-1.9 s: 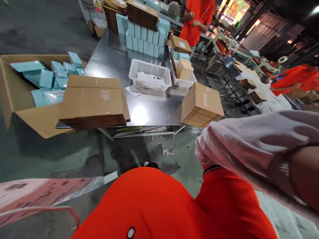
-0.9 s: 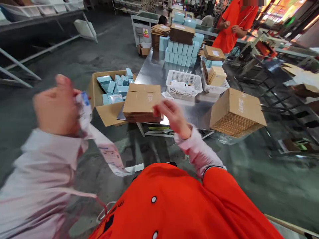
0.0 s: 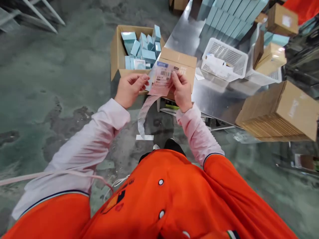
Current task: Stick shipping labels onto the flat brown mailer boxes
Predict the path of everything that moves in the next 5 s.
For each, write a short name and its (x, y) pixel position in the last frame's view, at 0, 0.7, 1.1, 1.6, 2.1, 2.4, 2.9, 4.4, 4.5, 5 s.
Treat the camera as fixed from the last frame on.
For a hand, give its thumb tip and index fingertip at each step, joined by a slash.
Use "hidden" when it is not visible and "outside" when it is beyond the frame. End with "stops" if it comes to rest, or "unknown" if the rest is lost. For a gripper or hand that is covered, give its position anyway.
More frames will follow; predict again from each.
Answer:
strip of shipping labels: (157, 86) (170, 85) (179, 82) (188, 86) (178, 84) (172, 79) (166, 88) (186, 65) (189, 64) (202, 59)
flat brown mailer box: (178, 68) (178, 68) (178, 68) (178, 68) (178, 68) (178, 68) (178, 68) (215, 86) (212, 90) (231, 75)
left hand: (149, 75)/(149, 80) (165, 71)/(163, 74) (176, 72)/(173, 77) (185, 75)/(181, 79) (185, 73)/(184, 77) (174, 73)/(177, 74) (165, 88)/(168, 91) (194, 57)/(189, 61) (198, 56)/(194, 60) (216, 40)/(216, 39)
right hand: (172, 71)/(169, 74) (168, 72)/(168, 76) (174, 69)/(174, 72) (186, 71)/(184, 71) (186, 76)/(183, 78) (178, 76)/(179, 78) (174, 72)/(176, 73) (224, 93)/(231, 92) (220, 92)/(226, 92) (208, 67)/(200, 76)

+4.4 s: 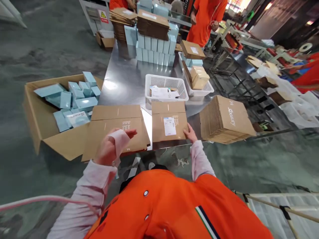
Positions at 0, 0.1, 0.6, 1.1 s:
strip of shipping labels: (119, 143) (122, 141) (135, 132) (128, 144)
flat brown mailer box: (169, 121) (169, 126) (174, 128) (174, 128)
left hand: (126, 131)/(123, 133) (129, 128)/(128, 131) (140, 108)/(138, 112) unknown
right hand: (180, 128)/(185, 122) (177, 129)/(181, 123) (147, 135)/(145, 138) (140, 139)/(139, 143)

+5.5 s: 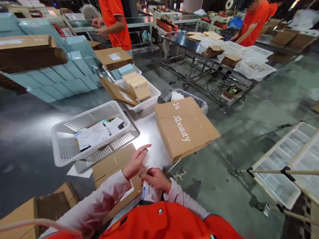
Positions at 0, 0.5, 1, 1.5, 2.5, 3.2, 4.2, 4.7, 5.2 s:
strip of shipping labels: (150, 191) (167, 186) (162, 184) (158, 182) hidden hidden outside outside hidden
flat brown mailer box: (20, 219) (20, 219) (20, 219) (20, 219) (20, 219) (20, 219) (20, 219) (43, 236) (81, 180)
scrap of label backing paper: (145, 153) (158, 115) (173, 76) hidden hidden hidden hidden hidden hidden
left hand: (148, 151)/(151, 149) (142, 139)/(143, 142) (176, 78)/(174, 69) (166, 80)/(165, 75) unknown
right hand: (141, 177)/(141, 179) (157, 171)/(153, 171) unknown

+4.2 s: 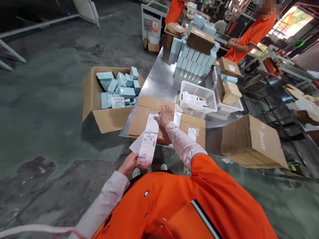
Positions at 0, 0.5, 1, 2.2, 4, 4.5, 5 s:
strip of shipping labels: (148, 146) (137, 136) hidden (135, 132) (140, 131) (143, 129) (145, 126)
flat brown mailer box: (152, 118) (155, 119) (172, 113) (196, 132) stops
flat brown mailer box: hidden hidden (155, 116) (155, 116) hidden (180, 123) (184, 118)
left hand: (143, 153)/(141, 153) (136, 134)/(137, 132) unknown
right hand: (154, 118)/(159, 109) (154, 142)/(149, 136) (188, 131)/(193, 126) (137, 137)/(136, 134) unknown

